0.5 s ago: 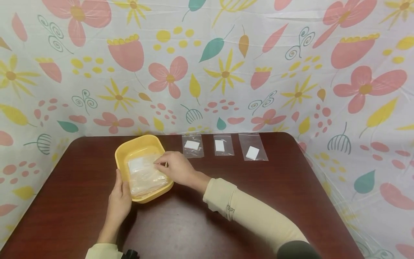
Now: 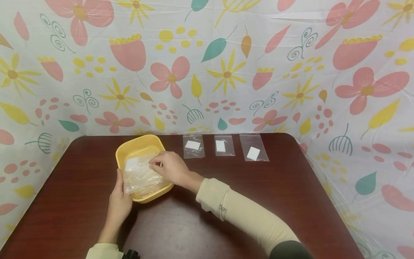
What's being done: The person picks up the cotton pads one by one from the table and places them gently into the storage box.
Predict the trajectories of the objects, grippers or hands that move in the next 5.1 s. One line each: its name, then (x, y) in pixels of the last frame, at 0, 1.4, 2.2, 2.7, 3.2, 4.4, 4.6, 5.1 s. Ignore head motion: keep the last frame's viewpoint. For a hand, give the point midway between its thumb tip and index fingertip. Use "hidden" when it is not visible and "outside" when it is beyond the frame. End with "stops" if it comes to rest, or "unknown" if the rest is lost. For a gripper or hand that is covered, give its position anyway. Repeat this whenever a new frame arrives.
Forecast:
right hand: (155, 165) (163, 174) (168, 171) (192, 176) (224, 178) (249, 180) (250, 177) (253, 168)

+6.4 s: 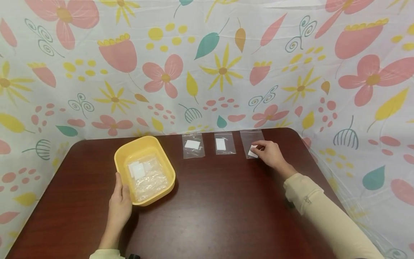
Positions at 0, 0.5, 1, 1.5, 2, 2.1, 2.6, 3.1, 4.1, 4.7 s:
clear bag with cotton pad: (254, 145) (254, 144) (255, 144) (254, 143) (254, 143) (255, 143) (253, 142) (254, 146) (251, 155) (241, 153)
right hand: (258, 147) (260, 147) (260, 148) (260, 148) (260, 148) (260, 148) (260, 148) (260, 153) (259, 165) (250, 162)

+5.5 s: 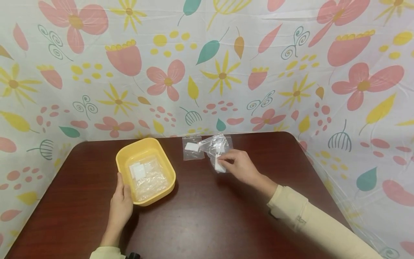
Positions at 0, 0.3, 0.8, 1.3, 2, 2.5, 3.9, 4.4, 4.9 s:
clear bag with cotton pad: (215, 152) (204, 152) (184, 154) (170, 155) (148, 155) (138, 160) (143, 174) (143, 174) (148, 176)
right hand: (224, 161) (213, 161) (195, 164) (180, 166) (158, 166) (149, 169) (151, 179) (151, 177) (159, 175)

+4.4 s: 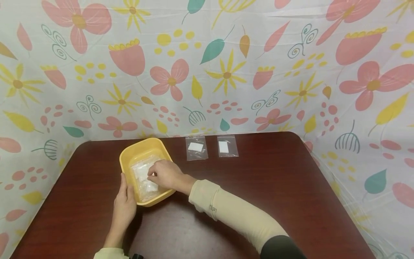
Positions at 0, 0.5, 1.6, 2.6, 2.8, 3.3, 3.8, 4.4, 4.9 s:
right hand: (155, 178) (162, 176) (234, 173) (242, 168) (241, 164) (239, 154) (236, 150) stops

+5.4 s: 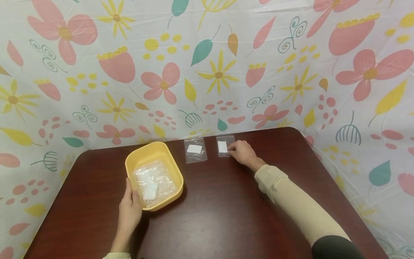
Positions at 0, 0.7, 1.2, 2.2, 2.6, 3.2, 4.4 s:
small clear bag with cotton pad: (226, 146) (226, 147) (227, 148) (225, 154) (229, 163) (225, 161) (169, 156)
right hand: (234, 151) (234, 152) (235, 153) (237, 159) (241, 169) (236, 166) (180, 160)

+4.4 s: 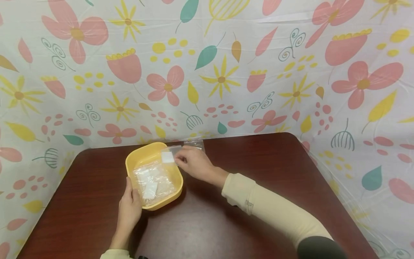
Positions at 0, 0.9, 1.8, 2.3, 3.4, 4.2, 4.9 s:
small clear bag with cotton pad: (171, 156) (149, 165) (152, 174) stops
right hand: (181, 160) (160, 167) (169, 181) (164, 180) (208, 172) (218, 168) (213, 156)

